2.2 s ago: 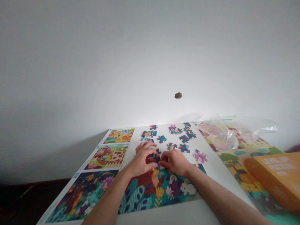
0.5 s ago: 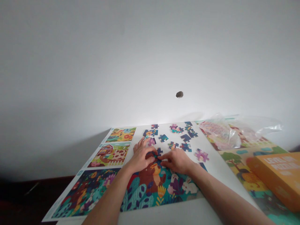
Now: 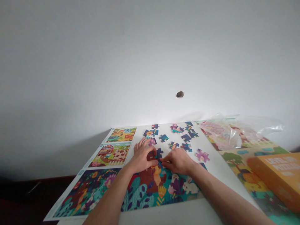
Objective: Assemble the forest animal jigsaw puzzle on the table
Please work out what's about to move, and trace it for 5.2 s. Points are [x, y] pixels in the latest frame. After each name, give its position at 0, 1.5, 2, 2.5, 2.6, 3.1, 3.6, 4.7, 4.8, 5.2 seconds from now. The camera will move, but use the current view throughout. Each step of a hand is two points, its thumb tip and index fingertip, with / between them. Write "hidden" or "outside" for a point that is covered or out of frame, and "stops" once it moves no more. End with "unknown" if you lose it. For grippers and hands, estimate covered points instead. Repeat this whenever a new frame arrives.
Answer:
left hand: [156, 162]/[154, 155] [156, 157]/[161, 156] [155, 157]/[161, 155] [155, 157]/[161, 155] [155, 157]/[161, 155] [158, 163]/[162, 156] [157, 162]/[162, 155] [159, 161]/[160, 156] [159, 161]/[161, 154] [160, 161]/[162, 150]

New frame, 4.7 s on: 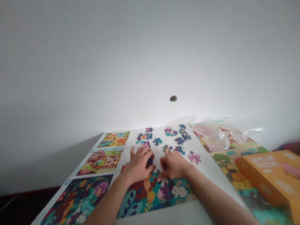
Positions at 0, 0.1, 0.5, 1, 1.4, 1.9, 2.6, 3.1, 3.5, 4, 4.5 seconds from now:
navy puzzle piece with orange figure: [167, 149] [167, 149] [167, 150] [165, 153] [156, 153] [166, 146] [166, 145] [165, 144] [163, 145] [159, 146] [156, 153]
left hand: [153, 165]/[154, 160] [153, 166]/[154, 158] [153, 166]/[156, 154] [151, 157]/[155, 151] [152, 154]/[152, 142] [138, 152]/[140, 145] [143, 152]/[144, 151] [143, 152]/[145, 151] [142, 152]/[145, 151] [152, 157]/[152, 142] [153, 156]/[157, 143]
right hand: [158, 177]/[165, 169] [160, 163]/[165, 161] [166, 154]/[169, 149] [165, 150]/[165, 150] [161, 153]/[161, 157] [171, 145]/[171, 150] [171, 144]/[173, 150] [171, 145]/[172, 149] [170, 147]/[170, 149] [165, 149]/[164, 150] [161, 154]/[161, 155]

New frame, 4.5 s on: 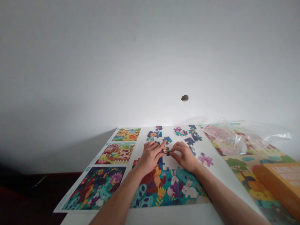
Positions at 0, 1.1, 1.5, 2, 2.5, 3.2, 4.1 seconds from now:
navy puzzle piece with orange figure: [166, 151] [169, 148] [174, 152] hidden hidden hidden hidden
dark teal puzzle piece: [168, 140] [168, 140] [168, 140] [167, 140] [168, 140] [169, 150] [168, 157]
left hand: [163, 153]/[167, 141] [159, 151]/[161, 148] [157, 150]/[159, 144] [163, 157]/[160, 137] unknown
right hand: [171, 153]/[171, 154] [175, 149]/[174, 151] [180, 148]/[179, 152] [172, 154]/[169, 140] [167, 160]/[166, 143] [171, 155]/[170, 148] [171, 154]/[168, 152]

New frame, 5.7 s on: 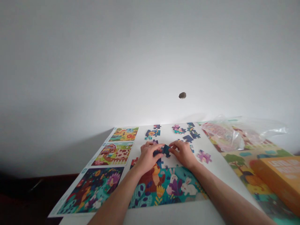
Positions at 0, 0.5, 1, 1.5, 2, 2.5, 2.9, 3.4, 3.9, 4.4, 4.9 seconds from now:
dark teal puzzle piece: [166, 151] [171, 145] [173, 143] stops
navy puzzle piece with green leaves: [195, 134] [195, 134] [194, 135] [193, 138] [173, 141] [165, 148] [167, 154] [167, 154] [165, 160] [165, 160] [167, 157]
left hand: [161, 154]/[164, 145] [161, 153]/[164, 144] [162, 155]/[165, 149] [161, 154]/[165, 149] [163, 156]/[164, 142] [161, 149]/[163, 143] [162, 150]/[166, 146] [162, 150]/[165, 148] [161, 151]/[164, 153] stops
right hand: [170, 149]/[169, 147] [174, 147]/[173, 143] [193, 139]/[195, 139] [196, 140]/[196, 136] [177, 139]/[177, 142] [171, 149]/[169, 145] [170, 151]/[169, 149] [170, 152]/[168, 149] [169, 155]/[167, 155] [168, 156]/[168, 156] [171, 152]/[170, 153]

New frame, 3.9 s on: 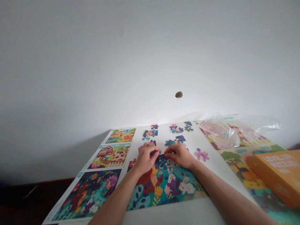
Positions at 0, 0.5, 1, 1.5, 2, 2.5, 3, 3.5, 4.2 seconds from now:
navy puzzle piece with green leaves: [163, 160] [163, 160] [164, 157] [167, 155] [168, 154] [170, 151] [170, 151] [171, 151] hidden
navy puzzle piece with orange animal face: [149, 133] [149, 133] [149, 133] [148, 134] [145, 137] [144, 139] stops
turquoise and navy puzzle piece: [146, 138] [146, 138] [146, 138] [146, 139] [145, 143] [144, 145] [138, 141] [143, 138] [163, 150]
left hand: [158, 151]/[161, 153] [158, 153]/[161, 154] [158, 153]/[161, 154] [146, 148]/[146, 138] [145, 146]/[144, 140] [144, 145]/[142, 140] [140, 143]/[140, 137] [142, 141]/[143, 135] [160, 152]/[162, 148]
right hand: [166, 155]/[165, 155] [166, 156]/[166, 156] [168, 151]/[168, 153] [170, 149]/[167, 148] [171, 149]/[168, 148] [174, 146]/[171, 146] [175, 146]/[172, 147] [175, 144]/[173, 143] [167, 150]/[169, 153]

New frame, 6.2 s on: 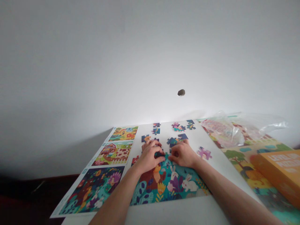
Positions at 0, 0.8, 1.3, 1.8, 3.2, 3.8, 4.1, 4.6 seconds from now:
turquoise and navy puzzle piece: [165, 157] [165, 157] [165, 157] [164, 158] [166, 159] [170, 148] [173, 145] [173, 144]
left hand: [164, 158]/[163, 156] [165, 168]/[166, 150] [165, 169]/[167, 148] [163, 166]/[164, 157] [167, 171]/[167, 144] [163, 158]/[163, 143] [145, 145]/[145, 140] [146, 144]/[145, 142]
right hand: [170, 157]/[175, 159] [169, 160]/[171, 154] [169, 160]/[171, 155] [168, 162]/[171, 155] [170, 165]/[163, 157] [172, 152]/[167, 143] [172, 148]/[173, 140] [172, 148]/[174, 140]

